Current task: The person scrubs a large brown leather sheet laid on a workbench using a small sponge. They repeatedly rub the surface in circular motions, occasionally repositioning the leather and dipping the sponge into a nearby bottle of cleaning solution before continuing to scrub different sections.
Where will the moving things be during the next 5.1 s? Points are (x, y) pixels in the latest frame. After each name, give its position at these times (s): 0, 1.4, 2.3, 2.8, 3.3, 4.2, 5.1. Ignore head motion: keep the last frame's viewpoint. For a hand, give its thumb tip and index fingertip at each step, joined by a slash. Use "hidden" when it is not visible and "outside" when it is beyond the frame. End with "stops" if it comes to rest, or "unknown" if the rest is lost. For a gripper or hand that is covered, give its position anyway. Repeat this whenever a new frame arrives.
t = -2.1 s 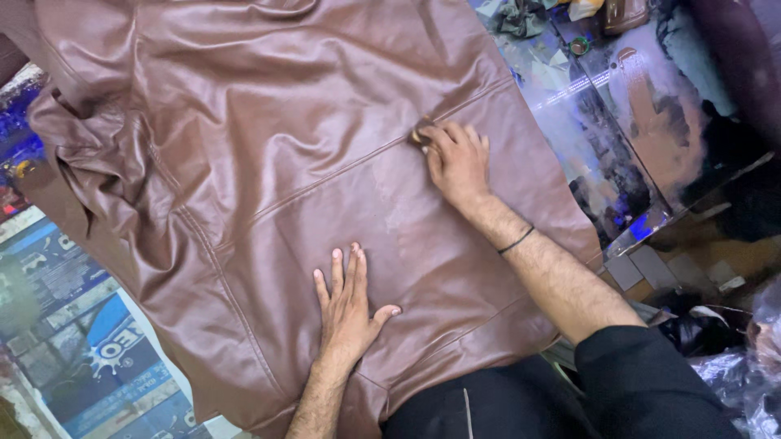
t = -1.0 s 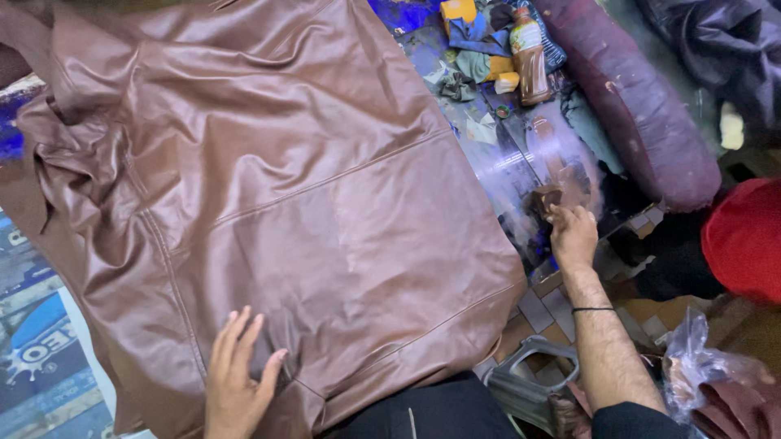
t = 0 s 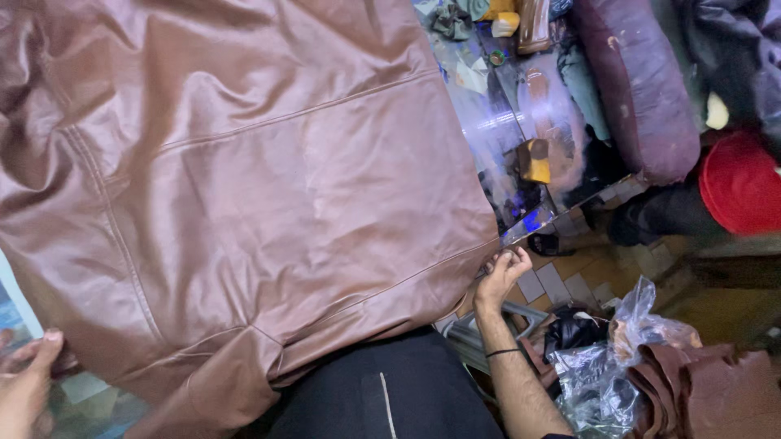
brown leather jacket: (250, 128) (231, 145) (208, 140) (219, 130) (217, 126) (225, 138) (238, 126)
left hand: (62, 327)/(47, 328) (180, 333)/(155, 314) (169, 359)/(166, 340) (205, 323)/(217, 307) (169, 364)/(169, 343) (166, 251)/(95, 198) (239, 290)/(186, 247)
right hand: (510, 252)/(518, 247) (478, 220)/(493, 205) (177, 202)/(141, 211) (201, 189)/(165, 200) (197, 184)/(161, 194) (457, 186)/(459, 168) (490, 214)/(508, 206)

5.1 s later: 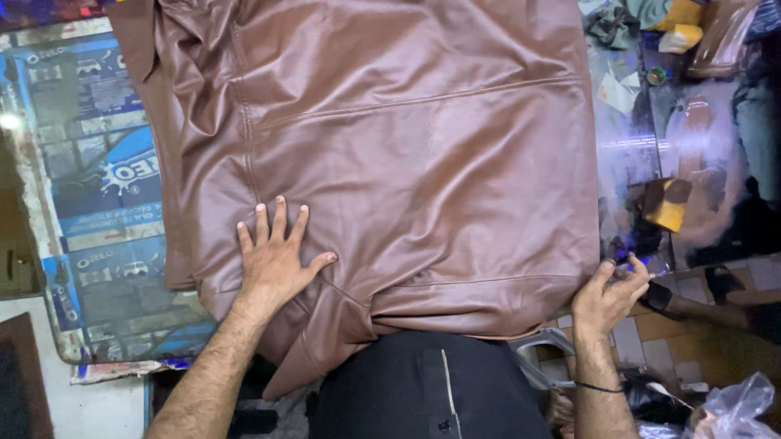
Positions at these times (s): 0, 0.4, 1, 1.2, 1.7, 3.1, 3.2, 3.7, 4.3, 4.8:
brown leather jacket: (378, 110) (385, 111) (388, 126) (388, 126) (388, 126) (387, 131) (382, 133) stops
small brown-stained yellow sponge: (666, 204) (666, 204) (717, 197) (724, 179) (730, 187) (619, 250) (620, 249) (448, 170) (404, 158) (467, 148)
left hand: (334, 258)/(302, 207) (334, 271)/(302, 204) (309, 207)/(277, 172) (311, 208)/(282, 172) (312, 210)/(288, 174) (285, 190)/(272, 153) (283, 193)/(268, 154) (323, 202)/(312, 156) (323, 202)/(311, 153) (311, 206)/(307, 158)
right hand: (608, 262)/(634, 260) (621, 253)/(656, 249) (704, 196)/(731, 181) (732, 171)/(745, 161) (734, 184)/(745, 172) (622, 255)/(621, 238) (632, 253)/(624, 234) (441, 184)/(440, 165) (403, 166)/(385, 163) (449, 161)/(431, 154)

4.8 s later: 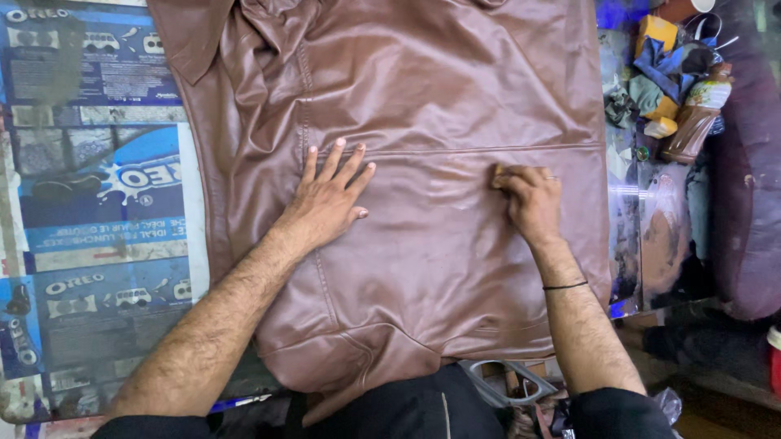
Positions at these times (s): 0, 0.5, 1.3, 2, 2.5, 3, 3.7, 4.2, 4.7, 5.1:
small brown-stained yellow sponge: (500, 177) (468, 159) (417, 160) (422, 162) (476, 169) (502, 144) (441, 193) (433, 190) (416, 167) (396, 145)
left hand: (364, 216)/(370, 166) (315, 225)/(304, 177) (316, 226)/(306, 177) (314, 221)/(306, 177) (321, 218)/(312, 174) (345, 238)/(338, 188) (342, 243)/(338, 185) (342, 245)/(337, 185) (366, 229)/(369, 167) (365, 232)/(368, 168)
right hand: (504, 191)/(490, 182) (492, 163)/(481, 157) (439, 162)/(427, 155) (425, 179)/(414, 173) (482, 183)/(473, 174) (498, 164)/(492, 152) (454, 206)/(443, 203) (443, 209)/(429, 201) (426, 182)/(414, 174) (414, 157)/(402, 149)

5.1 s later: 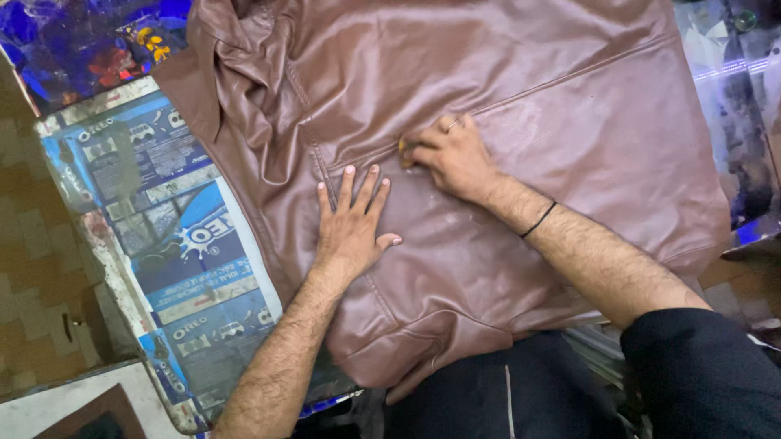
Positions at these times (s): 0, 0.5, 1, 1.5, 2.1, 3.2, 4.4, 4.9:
small brown-stained yellow sponge: (405, 150) (486, 160) (412, 187) (483, 191) (435, 152) (494, 140) (545, 109) outside
left hand: (401, 243)/(385, 181) (401, 247)/(387, 192) (420, 271)/(398, 218) (427, 262)/(401, 219) (457, 268)/(404, 227) (453, 270)/(402, 228) (454, 272)/(404, 233) (441, 270)/(406, 238)
right hand: (427, 156)/(411, 151) (499, 180)/(478, 174) (438, 200)/(416, 200) (510, 204)/(485, 203) (451, 170)/(430, 171) (512, 146)/(497, 147) (560, 117)/(542, 111) outside

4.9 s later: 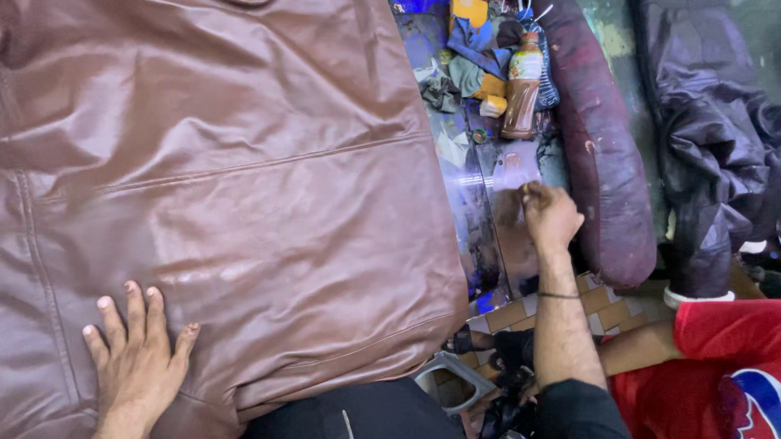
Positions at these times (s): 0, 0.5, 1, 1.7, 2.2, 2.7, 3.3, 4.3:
small brown-stained yellow sponge: (527, 196) (512, 193) (504, 203) (286, 228) (222, 249) (189, 297) (278, 279) (266, 272)
left hand: (193, 329)/(149, 292) (184, 327)/(136, 294) (266, 363)/(219, 314) (245, 413)/(227, 336) (236, 400)/(214, 332) (213, 354)/(152, 309) (206, 340)/(161, 289) (210, 343)/(156, 286)
right hand: (528, 198)/(530, 188) (518, 200)/(521, 188) (500, 211)/(502, 195) (292, 250)/(274, 249) (247, 270)/(219, 268) (220, 293)/(195, 295) (305, 279)/(284, 277) (292, 280)/(265, 283)

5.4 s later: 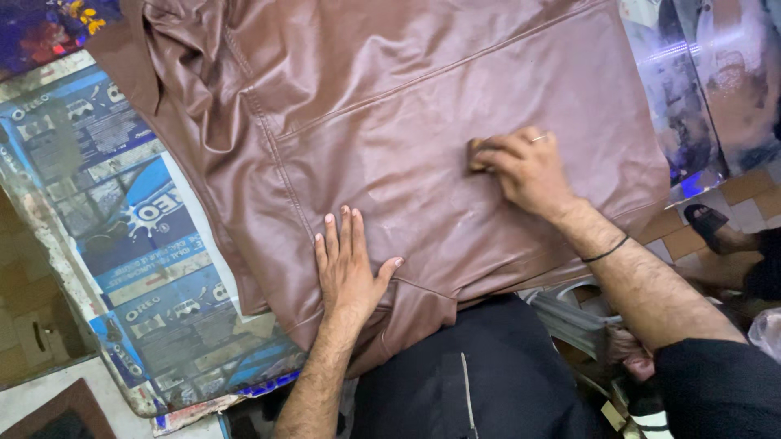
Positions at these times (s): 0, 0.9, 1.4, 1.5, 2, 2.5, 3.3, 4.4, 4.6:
brown leather jacket: (409, 85) (409, 85) (409, 85) (409, 85) (409, 85) (409, 85) (409, 85) (380, 141) (383, 140)
small brown-stained yellow sponge: (477, 155) (778, 121) outside outside outside outside (593, 235) (477, 264) (430, 306)
left hand: (399, 261)/(351, 213) (428, 310)/(410, 269) (437, 330)/(423, 286) (441, 334)/(426, 289) (445, 342)/(427, 296) (439, 343)/(422, 297) (388, 349)/(422, 319) (390, 350)/(402, 335) (389, 348)/(402, 335)
right hand: (496, 168)/(478, 160) (773, 128)/outside outside outside outside outside (622, 241)/(602, 207) (482, 275)/(467, 271) (456, 312)/(443, 307)

